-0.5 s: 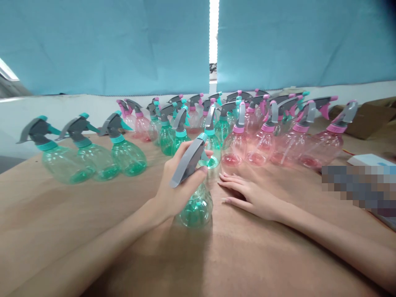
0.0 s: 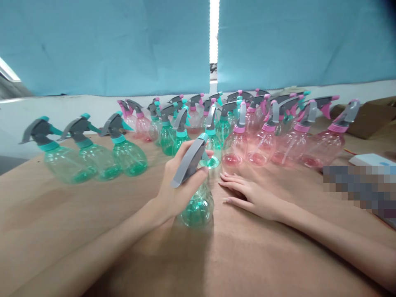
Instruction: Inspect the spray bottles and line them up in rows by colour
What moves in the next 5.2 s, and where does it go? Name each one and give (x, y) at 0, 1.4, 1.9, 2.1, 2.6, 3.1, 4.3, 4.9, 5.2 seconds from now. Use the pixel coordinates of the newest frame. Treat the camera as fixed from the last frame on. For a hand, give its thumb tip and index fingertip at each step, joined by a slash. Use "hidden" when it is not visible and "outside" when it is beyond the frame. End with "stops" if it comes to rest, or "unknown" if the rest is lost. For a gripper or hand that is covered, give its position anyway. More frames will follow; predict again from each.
green spray bottle: (196, 197) (195, 197) (193, 197) (193, 197) (194, 197) (194, 198) (194, 198) (190, 198) (174, 200)
left hand: (207, 170)/(207, 150) (206, 172)/(213, 156) (205, 172)/(211, 148) (206, 173)/(211, 149) (204, 172)/(210, 149) (204, 173)/(212, 158) (206, 172)/(212, 148) (200, 172)/(204, 149) (182, 170)/(181, 152)

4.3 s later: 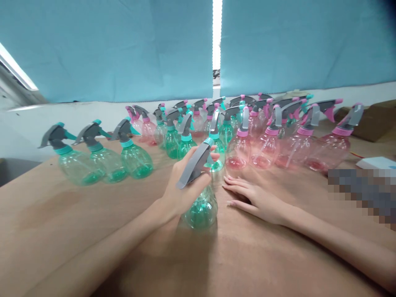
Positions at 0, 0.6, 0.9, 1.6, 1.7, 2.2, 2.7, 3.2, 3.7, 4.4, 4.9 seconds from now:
green spray bottle: (199, 200) (197, 199) (182, 200) (158, 167) (160, 163) (161, 158) (160, 153) stops
green spray bottle: (186, 144) (186, 144) (186, 144) (186, 144) (186, 144) (186, 144) (186, 144) (186, 144) (184, 156) (202, 203) (207, 198)
left hand: (211, 174)/(216, 152) (205, 174)/(208, 153) (188, 173)/(187, 156) (135, 185)/(130, 172) (138, 190)/(138, 182) (146, 196)/(149, 193) (147, 198)/(151, 195) (148, 194)/(151, 193) (152, 188)/(152, 186) (211, 174)/(212, 161) (212, 173)/(214, 161)
right hand: (231, 206)/(221, 186) (212, 221)/(205, 190) (180, 231)/(187, 185) (148, 178)/(161, 156) (149, 173)/(163, 150) (153, 163)/(165, 143) (155, 164)/(164, 144) (184, 155)/(193, 142) (176, 157)/(190, 147) (192, 225)/(203, 191) (227, 214)/(222, 187)

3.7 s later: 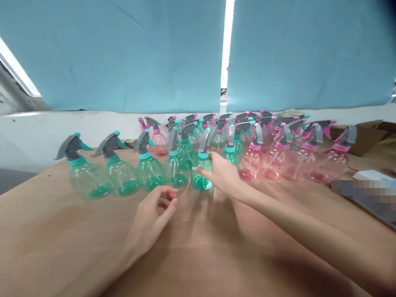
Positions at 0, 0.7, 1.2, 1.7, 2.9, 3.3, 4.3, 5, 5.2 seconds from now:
green spray bottle: (203, 167) (239, 215) (244, 208) stops
left hand: (175, 199)/(174, 197) (243, 184)/(242, 172) (242, 184)/(243, 172) (240, 187)/(242, 182) (240, 187)/(244, 184) (242, 187)/(250, 171) (242, 187)/(247, 178) (246, 184)/(247, 180) (244, 185)/(248, 176)
right hand: (196, 168)/(207, 157) (230, 238)/(232, 202) (251, 226)/(240, 198) (255, 230)/(239, 198) unknown

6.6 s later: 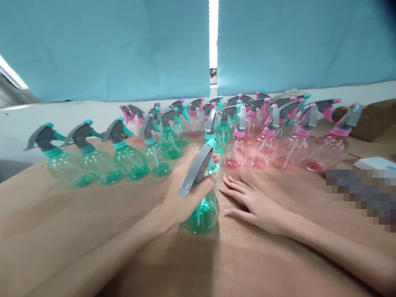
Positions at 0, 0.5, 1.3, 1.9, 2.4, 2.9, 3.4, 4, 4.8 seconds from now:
left hand: (211, 177)/(217, 163) (207, 179)/(216, 166) (205, 181)/(208, 178) (207, 182)/(215, 165) (209, 181)/(215, 164) (214, 176)/(215, 161) (216, 181)/(216, 155) (211, 182)/(214, 170) (212, 182)/(216, 163)

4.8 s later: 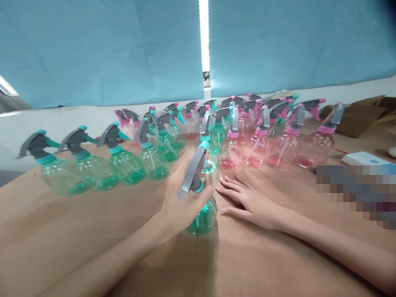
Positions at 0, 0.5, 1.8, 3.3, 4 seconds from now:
green spray bottle: (199, 205) (199, 205) (198, 207) (193, 209) (173, 176)
left hand: (207, 183)/(211, 164) (207, 181)/(209, 163) (205, 185)/(208, 173) (204, 183)/(204, 160) (162, 189)/(153, 167)
right hand: (224, 214)/(216, 189) (224, 214)/(216, 188) (224, 214)/(216, 189) (203, 245)/(194, 187) (174, 194)/(182, 164)

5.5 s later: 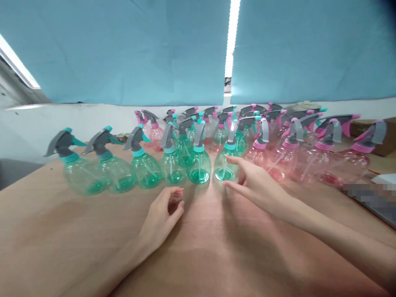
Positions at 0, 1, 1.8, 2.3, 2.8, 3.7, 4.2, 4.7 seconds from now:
green spray bottle: (227, 159) (229, 167) (250, 234) (243, 223) (244, 223) stops
left hand: (181, 201)/(183, 193) (224, 174)/(220, 169) (256, 198)/(258, 174) (251, 193)/(252, 175) unknown
right hand: (226, 181)/(224, 158) (225, 175)/(233, 155) (255, 267)/(244, 200) (252, 231)/(241, 201) (253, 228)/(242, 202) (257, 226)/(243, 201) stops

